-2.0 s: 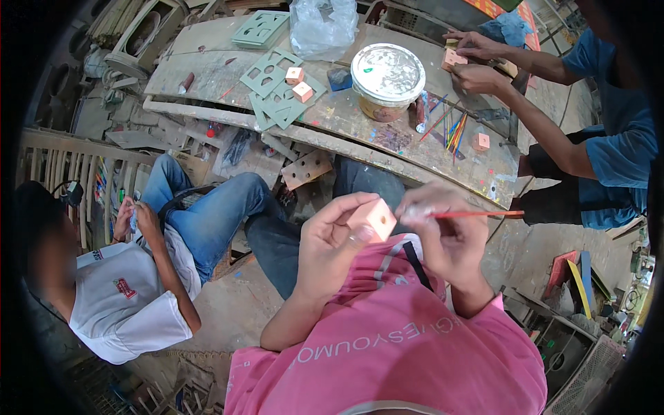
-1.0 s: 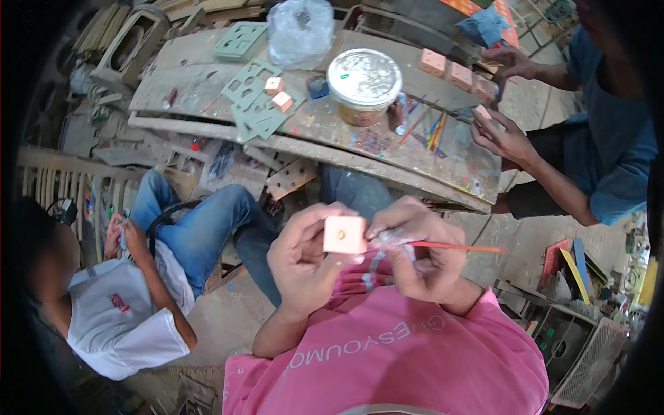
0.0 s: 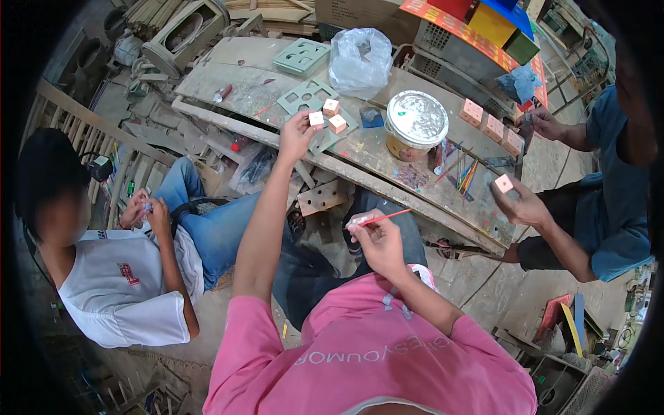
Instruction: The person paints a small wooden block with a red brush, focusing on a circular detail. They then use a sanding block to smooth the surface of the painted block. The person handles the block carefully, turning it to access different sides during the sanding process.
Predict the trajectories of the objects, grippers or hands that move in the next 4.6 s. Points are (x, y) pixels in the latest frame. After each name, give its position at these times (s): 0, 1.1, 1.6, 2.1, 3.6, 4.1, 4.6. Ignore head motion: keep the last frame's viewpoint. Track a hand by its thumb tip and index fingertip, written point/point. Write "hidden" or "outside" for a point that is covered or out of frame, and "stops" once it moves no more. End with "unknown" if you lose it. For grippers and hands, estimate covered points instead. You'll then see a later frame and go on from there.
small pale wooden cube with holes: (316, 119) (310, 126) (310, 133) (316, 157) (387, 218) (397, 232) (392, 253)
thin red paintbrush: (380, 218) (378, 222) (372, 224) (369, 226) (450, 229) (473, 238) (470, 263)
left hand: (320, 128)/(315, 114) (313, 132)/(308, 120) (314, 138)/(307, 128) (321, 164)/(312, 152) (387, 231)/(386, 198) (399, 248)/(393, 212) (397, 270)/(400, 232)
right hand: (354, 228)/(355, 223) (352, 234)/(353, 230) (347, 237)/(349, 232) (345, 238)/(346, 235) (413, 231)/(421, 223) (434, 241)/(446, 231) (424, 257)/(428, 255)

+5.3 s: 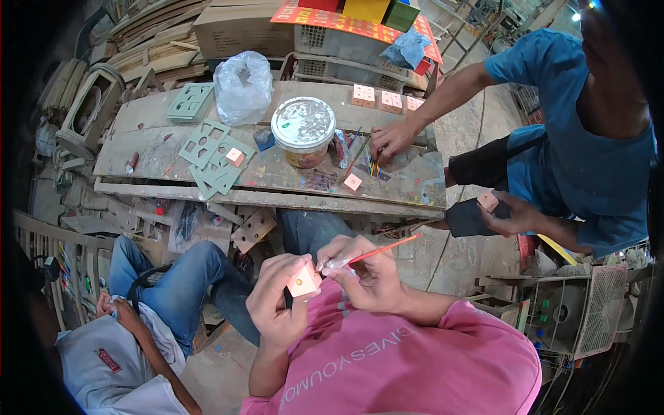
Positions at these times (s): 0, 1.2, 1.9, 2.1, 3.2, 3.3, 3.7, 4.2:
small pale wooden cube with holes: (303, 280) (297, 278) (307, 293) stops
thin red paintbrush: (369, 253) (360, 245) (381, 266) (377, 266) (376, 258) (375, 258) (370, 248) (373, 256)
left hand: (307, 283)/(298, 260) (302, 293)/(291, 255) (309, 299)/(310, 271) (306, 295)/(314, 273) (307, 296)/(304, 268) (309, 296)/(303, 269) (306, 298)/(299, 268) (304, 298)/(304, 269)
right hand: (330, 271)/(333, 267) (327, 270)/(333, 257) (333, 276)/(331, 274) (331, 278)/(330, 277) (334, 280)/(337, 272) (336, 282)/(342, 272) (341, 275)/(347, 263) (337, 284)/(337, 271)

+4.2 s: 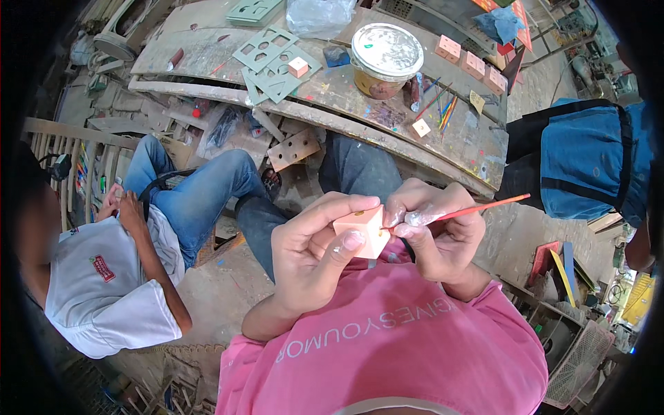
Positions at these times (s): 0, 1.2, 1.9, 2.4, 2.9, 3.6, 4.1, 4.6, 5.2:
small pale wooden cube with holes: (363, 230) (363, 222) (367, 216) (368, 215) (369, 210) (369, 230) (372, 237) (368, 237) (358, 234)
thin red paintbrush: (459, 213) (450, 194) (495, 177) (466, 244) (469, 232) (468, 218) (477, 240) (471, 245) (461, 253)
left hand: (361, 239)/(370, 203) (361, 234)/(361, 194) (379, 242)/(341, 166) (386, 240)/(376, 171) (379, 244)/(368, 171) (377, 250)/(368, 200) (376, 249)/(370, 207) (374, 249)/(365, 207) (368, 249)/(358, 206)
right hand: (405, 232)/(413, 217) (410, 214)/(421, 201) (442, 207)/(452, 192) (406, 233)/(430, 225) (416, 226)/(439, 219) (410, 232)/(425, 220) (413, 245)/(418, 235) (414, 244)/(417, 238) (403, 240)/(407, 237)

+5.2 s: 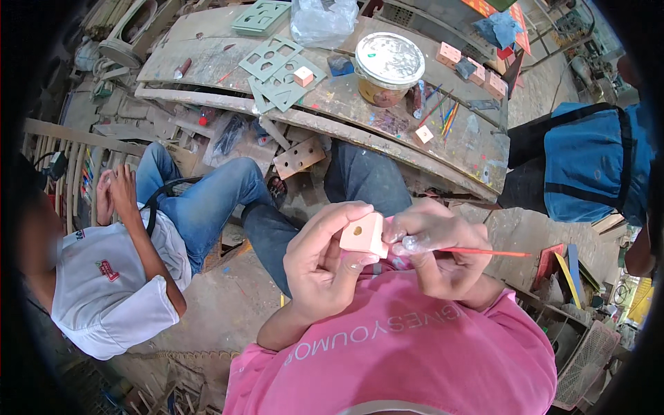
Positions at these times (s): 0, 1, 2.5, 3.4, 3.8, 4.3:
small pale wooden cube with holes: (364, 234) (361, 233) (377, 242) (362, 233) (380, 227) (369, 212)
thin red paintbrush: (463, 250) (497, 213) (465, 250) (469, 221) (473, 230) (468, 187)
left hand: (374, 249)/(364, 208) (348, 250)/(361, 199) (377, 266)/(360, 219) (367, 242)/(377, 188) (391, 261)/(358, 192) (369, 234)/(340, 180)
right hand: (407, 239)/(410, 235) (447, 221)/(465, 206) (415, 250)/(423, 242) (424, 231)/(442, 217) (428, 240)/(446, 224) (440, 196)/(443, 186)

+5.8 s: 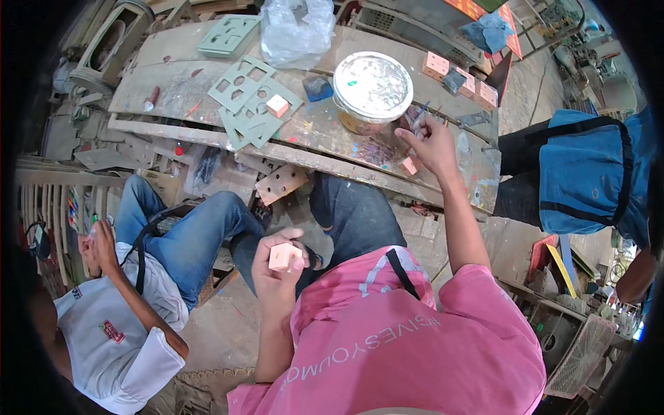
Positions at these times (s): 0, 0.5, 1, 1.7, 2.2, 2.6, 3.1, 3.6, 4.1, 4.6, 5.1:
small pale wooden cube with holes: (285, 257) (298, 270) (345, 254) (349, 299) (338, 310) (345, 314) (350, 315) (350, 320) (366, 343) (351, 316) (347, 304)
yellow-backed sandpaper piece: (453, 80) (455, 75) (452, 156) (354, 381) (343, 388) (346, 399) (346, 412) (350, 412) (347, 336) (380, 373) (340, 400)
left hand: (297, 258)/(286, 244) (299, 276)/(293, 248) (336, 268)/(333, 226) (364, 315)/(355, 272) (358, 332)/(347, 285) (361, 332)/(352, 280) (358, 327)/(354, 277) (360, 338)/(358, 282) (353, 353)/(372, 291) (342, 336)/(353, 271) (358, 327)/(359, 273)
right hand: (402, 131)/(419, 136) (446, 74)/(469, 81) (453, 150)/(450, 137) (391, 316)/(369, 320) (395, 306)/(364, 321) (393, 317)/(371, 317) (393, 330)/(380, 330) (396, 317)/(381, 316) (405, 251)/(380, 245) (418, 291)/(400, 293) (388, 327)/(378, 323)

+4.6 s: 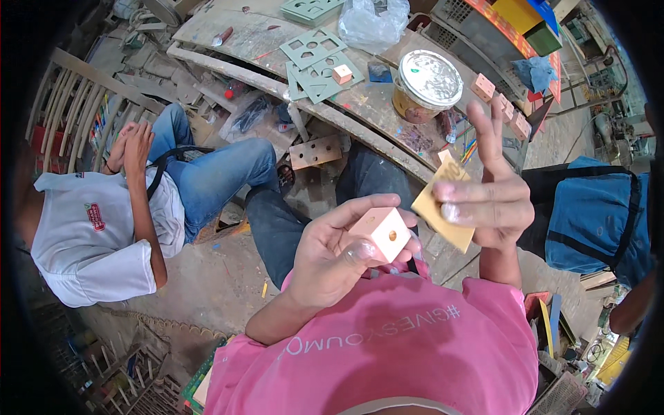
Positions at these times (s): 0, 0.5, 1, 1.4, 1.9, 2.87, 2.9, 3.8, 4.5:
small pale wooden cube with holes: (381, 233) (376, 227) (382, 244) (383, 240) (390, 227) (388, 226) (388, 223) (338, 243) (329, 222)
yellow-backed sandpaper piece: (446, 202) (385, 260) (419, 225) (419, 224) (450, 168) (446, 187) (439, 194) (390, 185) (351, 234)
left hand: (373, 242)/(391, 197) (383, 250)/(393, 205) (384, 254)/(398, 211) (378, 251)/(398, 207) (379, 255)/(388, 205) (368, 238)/(397, 191) (367, 236)/(397, 188) (321, 258)/(349, 209) (337, 250)/(348, 204)
right hand: (452, 214)/(437, 212) (419, 244)/(403, 251) (433, 237)/(417, 242) (431, 228)/(422, 243) (453, 169)/(429, 170) (446, 174)/(423, 174) (445, 182)/(422, 184) (403, 171)/(374, 182) (358, 242)/(346, 247)

